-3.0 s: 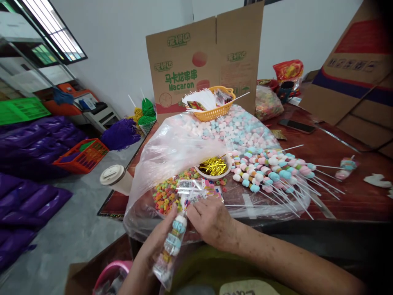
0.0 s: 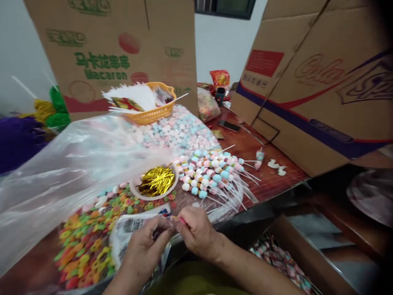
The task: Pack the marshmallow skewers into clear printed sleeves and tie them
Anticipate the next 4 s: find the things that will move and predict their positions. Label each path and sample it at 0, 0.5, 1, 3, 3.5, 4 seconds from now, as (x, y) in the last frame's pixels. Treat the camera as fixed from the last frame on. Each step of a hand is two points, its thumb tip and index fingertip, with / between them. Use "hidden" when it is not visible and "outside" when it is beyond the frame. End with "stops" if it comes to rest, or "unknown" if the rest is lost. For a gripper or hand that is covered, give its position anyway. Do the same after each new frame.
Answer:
pastel marshmallow skewer: hidden hidden hidden hidden (178, 227) (173, 254)
clear printed sleeve: (165, 227) (155, 231) (149, 259) (135, 242) (141, 253) (161, 274)
long white crumpled scrap: (273, 165) (271, 164) (271, 174) stops
left hand: (171, 228)/(170, 229) (158, 232)/(156, 233) (159, 244)/(157, 254) (121, 254)/(133, 248) (144, 257)/(149, 234) outside/(166, 288)
right hand: (176, 217)/(183, 227) (276, 168)/(275, 171) (204, 203)/(202, 187) unknown

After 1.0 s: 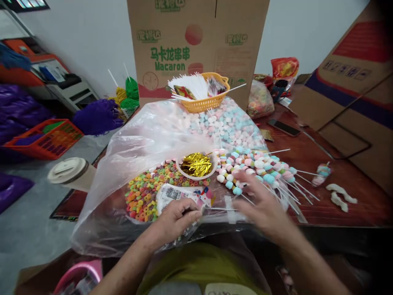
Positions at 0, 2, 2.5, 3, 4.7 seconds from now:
pastel marshmallow skewer: hidden hidden (215, 208) (209, 227) (209, 216)
clear printed sleeve: (189, 221) (181, 204) (183, 214) (198, 237) (194, 214)
left hand: (199, 214)/(194, 221) (171, 208)/(178, 208) (187, 217)/(191, 204) (207, 272)/(199, 249) (194, 223)/(188, 213)

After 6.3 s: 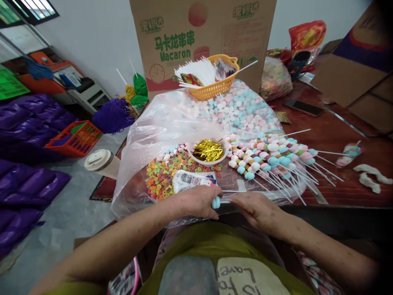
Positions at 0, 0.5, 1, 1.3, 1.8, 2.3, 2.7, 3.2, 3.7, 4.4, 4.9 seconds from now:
pastel marshmallow skewer: (214, 202) (213, 199) (213, 192) (212, 194) (212, 194) (212, 187) (209, 196) (210, 196) (208, 189) (211, 191) (207, 190)
left hand: (216, 220)/(218, 200) (217, 210)/(213, 201) (200, 186)/(196, 187) (204, 190)/(200, 189) (215, 210)/(216, 200) (208, 200)/(209, 185) (211, 211)/(214, 200) (220, 212)/(217, 203) (223, 202)/(217, 191) (216, 211)/(215, 202) (219, 198)/(217, 189)
right hand: (238, 204)/(233, 209) (234, 206)/(234, 212) (240, 201)/(243, 212) (237, 199)/(238, 209) (243, 194)/(234, 196) (239, 188)/(237, 195) (235, 194)/(234, 201) (228, 189)/(227, 195) (220, 189)/(218, 192) (243, 167)/(238, 155) (244, 168)/(235, 158)

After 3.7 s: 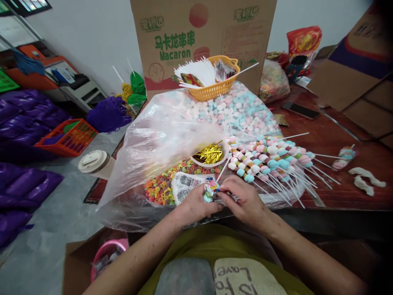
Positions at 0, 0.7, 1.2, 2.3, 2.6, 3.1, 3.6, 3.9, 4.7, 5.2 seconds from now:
pastel marshmallow skewer: (209, 193) (213, 195) (208, 193) (209, 206) (207, 199) (208, 200) (208, 207) (204, 205) (189, 199) (200, 206)
clear printed sleeve: (209, 193) (213, 195) (208, 193) (209, 206) (207, 199) (209, 200) (208, 207) (204, 205) (189, 199) (200, 206)
left hand: (225, 207)/(219, 195) (218, 216)/(216, 206) (221, 203)/(218, 192) (220, 191)/(219, 198) (214, 184)/(216, 193) (217, 209)/(214, 213) (205, 217)/(206, 220) (192, 197)/(196, 200) (192, 183)/(192, 185) (205, 192)/(205, 193)
right hand: (222, 193)/(219, 196) (247, 172)/(242, 159) (247, 172)/(238, 162) (223, 179)/(232, 192) (223, 185)/(220, 178) (224, 180)/(225, 186) (214, 215)/(216, 222) (212, 167)/(213, 177) (203, 187)/(207, 192) (212, 171)/(198, 183)

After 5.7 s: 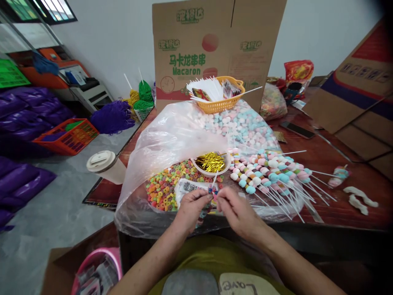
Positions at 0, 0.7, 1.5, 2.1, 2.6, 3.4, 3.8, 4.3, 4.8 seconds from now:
pastel marshmallow skewer: (204, 210) (201, 228) (202, 187) (229, 197) hidden hidden hidden hidden hidden
clear printed sleeve: (204, 210) (201, 228) (202, 187) (229, 197) hidden hidden hidden hidden hidden
gold twist tie: (212, 194) (210, 208) hidden hidden hidden hidden hidden hidden hidden
clear printed sleeve: hidden hidden hidden hidden (200, 198) (220, 209) (210, 195) (216, 198) (207, 193)
pastel marshmallow skewer: hidden hidden hidden hidden hidden hidden hidden (230, 170) (253, 180)
left hand: (212, 195)/(210, 197) (208, 216)/(212, 214) (170, 193)/(180, 196) (225, 213)/(216, 222) (203, 185)/(201, 190) (220, 211)/(216, 213) (206, 199)/(208, 202) (210, 201)/(213, 206) (199, 196)/(204, 194)
right hand: (221, 199)/(221, 204) (211, 215)/(209, 224) (201, 204)/(202, 213) (218, 209)/(216, 205) (315, 261)/(321, 263) (230, 200)/(236, 215) (259, 195)/(258, 198) (232, 193)/(231, 192) (268, 197)/(257, 191)

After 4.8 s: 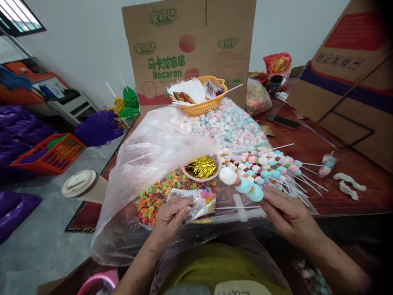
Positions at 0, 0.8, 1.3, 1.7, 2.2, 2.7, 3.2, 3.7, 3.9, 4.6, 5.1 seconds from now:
clear printed sleeve: (198, 205) (200, 205) (200, 204) (202, 206) (201, 206) (205, 206) (202, 206) (205, 211) (206, 212) (212, 222) (219, 235)
pastel marshmallow skewer: (243, 184) (243, 199) (244, 200) (248, 194) (243, 197) (246, 190) (243, 199) (241, 206) (242, 209) (226, 217) (225, 222)
left hand: (189, 210)/(194, 206) (191, 212)/(197, 210) (194, 208)/(196, 216) (197, 210)/(194, 225) (196, 204)/(198, 210) (201, 210)/(199, 222) (199, 205)/(199, 215) (198, 214)/(203, 213) (200, 213)/(205, 214) (228, 243)/(220, 227) (230, 272)/(221, 247)
right hand: (260, 202)/(248, 197) (282, 206)/(262, 196) (286, 209)/(267, 201) (287, 202)/(273, 191) (282, 209)/(267, 199) (278, 201)/(267, 192) (282, 208)/(266, 200) (274, 213)/(261, 209) (277, 215)/(262, 211) (256, 212)/(248, 216) (245, 209)/(236, 205)

